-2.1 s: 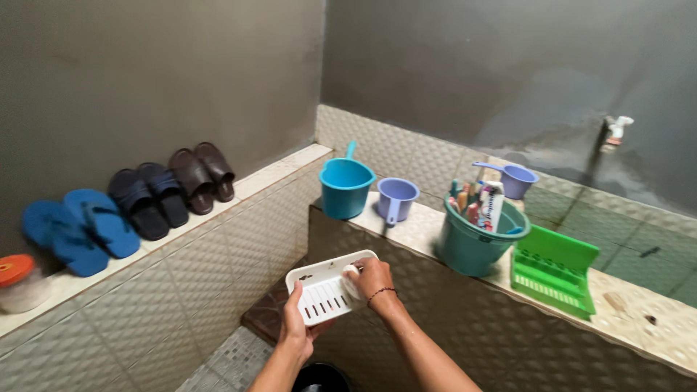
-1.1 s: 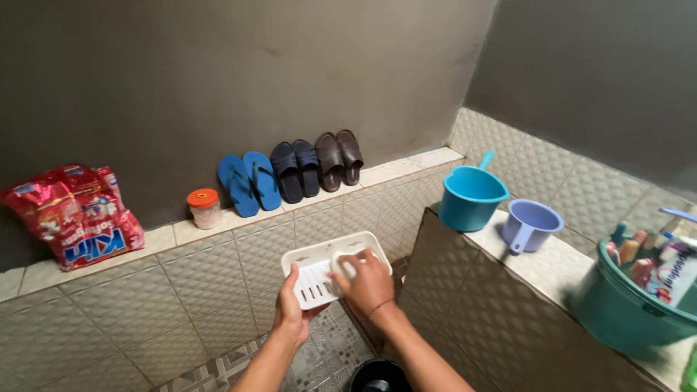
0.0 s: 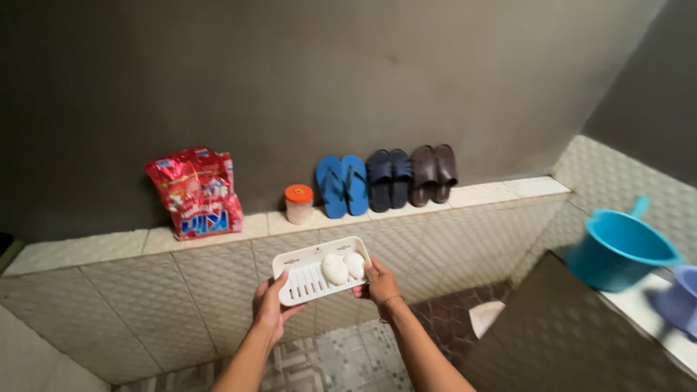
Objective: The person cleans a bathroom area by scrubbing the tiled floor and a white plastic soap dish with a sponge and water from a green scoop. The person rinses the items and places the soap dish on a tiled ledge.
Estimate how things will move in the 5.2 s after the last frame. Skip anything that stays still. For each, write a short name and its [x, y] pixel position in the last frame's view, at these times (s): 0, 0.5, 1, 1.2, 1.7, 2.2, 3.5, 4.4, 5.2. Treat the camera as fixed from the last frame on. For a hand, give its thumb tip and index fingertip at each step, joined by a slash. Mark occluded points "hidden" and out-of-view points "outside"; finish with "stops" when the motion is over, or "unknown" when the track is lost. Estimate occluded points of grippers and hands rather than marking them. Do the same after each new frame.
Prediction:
white plastic soap dish: [321, 270] [287, 246] [277, 241] [279, 246] [285, 251] [279, 250] hidden hidden hidden
cream oval soap bar: [334, 269] [297, 245] [285, 239] [287, 244] [294, 250] [289, 247] hidden hidden hidden
white oval soap bar: [355, 265] [314, 243] [301, 236] [303, 240] [308, 247] [303, 244] hidden hidden hidden
red detergent bag: [198, 195] [198, 195] [197, 206] [198, 216] [195, 227] [186, 236] hidden hidden hidden
left hand: [285, 275]/[289, 278] [233, 260]/[251, 262] [246, 239]/[256, 241] [251, 246]/[255, 251] [262, 262]/[257, 257] [254, 270]/[247, 262] outside unknown
right hand: [367, 265]/[362, 257] [322, 245]/[323, 238] [310, 237]/[311, 233] [311, 241]/[311, 236] [316, 247]/[317, 244] [314, 250]/[316, 248] outside unknown

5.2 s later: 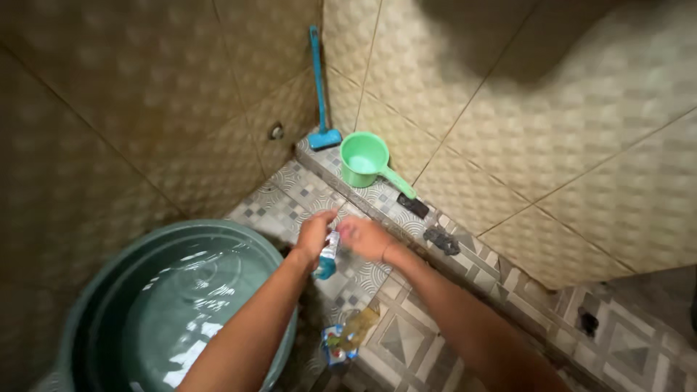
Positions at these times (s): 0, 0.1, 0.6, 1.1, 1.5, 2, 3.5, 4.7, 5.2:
yellowish scouring pad: [359, 324] [359, 324] [354, 288] [300, 173] [308, 169] hidden [336, 154] [378, 187] [401, 202]
teal and white worn sponge: [325, 268] [325, 268] [325, 268] [325, 268] [322, 213] [320, 142] [344, 152] [376, 169] [403, 184]
dark gray scouring rag: [441, 240] [441, 240] [441, 240] [441, 240] [441, 240] [441, 240] [441, 240] [441, 240] [430, 193]
left hand: [329, 213]/[333, 215] [332, 212]/[334, 216] [328, 211]/[331, 215] [295, 163]/[298, 163] [301, 158]/[304, 154] [310, 127]/[319, 134] [331, 156]/[330, 148] [364, 176]/[354, 172] [391, 191]/[378, 189]
right hand: [338, 238]/[334, 235] [343, 266]/[338, 255] [351, 276]/[352, 271] [325, 227]/[323, 222] [326, 217]/[328, 216] [327, 134]/[320, 127] [359, 161]/[354, 154] [389, 176]/[382, 163] [425, 193]/[430, 181]

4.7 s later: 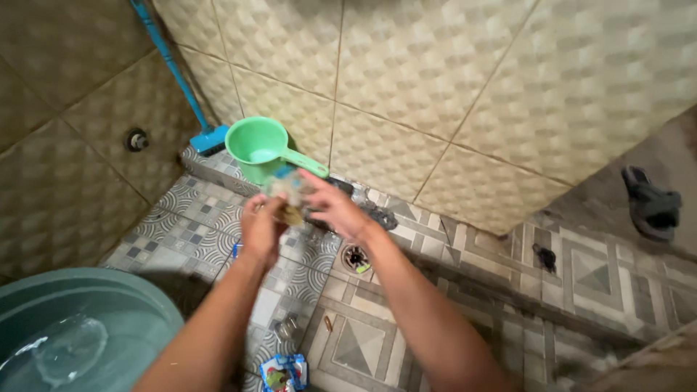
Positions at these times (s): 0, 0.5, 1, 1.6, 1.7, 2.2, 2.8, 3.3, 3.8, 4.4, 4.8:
yellowish scouring pad: [290, 213] [333, 225] [373, 235] [423, 248] stops
teal and white worn sponge: [285, 186] [333, 199] [467, 218] [421, 234] stops
dark gray scouring rag: [380, 216] [376, 203] [474, 203] [427, 219] stops
colorful blue and white sachet wrappers: [284, 372] [284, 372] [284, 372] [284, 372] [284, 372] [284, 372] [284, 372] [284, 372] [265, 318] [276, 314] [284, 293]
left hand: [281, 197]/[270, 193] [324, 209]/[310, 208] [376, 216]/[377, 207] [302, 226]/[307, 220] [295, 226]/[300, 225] [248, 215]/[263, 216] [264, 265]/[270, 264] [249, 303]/[260, 306] [266, 311]/[274, 315] [268, 311]/[273, 306] [273, 301]/[272, 296]
right hand: [315, 190]/[307, 174] [373, 203]/[376, 185] [465, 225]/[482, 197] [325, 276]/[328, 260] [305, 260]/[308, 253] [269, 224]/[265, 224] [271, 283]/[274, 272] [278, 301]/[288, 282] [272, 312]/[293, 296] [287, 306]/[292, 299] [294, 285]/[299, 277]

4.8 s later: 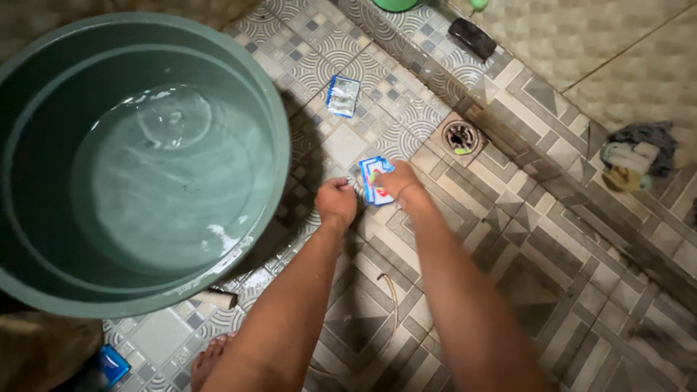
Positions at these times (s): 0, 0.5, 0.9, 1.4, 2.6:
colorful blue and white sachet wrappers: [377, 181] [387, 171] [391, 163] [402, 165] [585, 212]
small brown scrap: [420, 222] [411, 202] [405, 188] hidden hidden
thin curved beige cord: [394, 308] [394, 308] [394, 308] [394, 308] [562, 166]
left hand: [346, 187]/[344, 182] [366, 169]/[361, 167] [372, 158]/[375, 157] [377, 158]/[383, 156] [503, 174]/[502, 169]
right hand: [374, 177]/[379, 170] [376, 167]/[370, 162] [403, 172]/[406, 165] [398, 162]/[393, 155] [558, 202]/[558, 201]

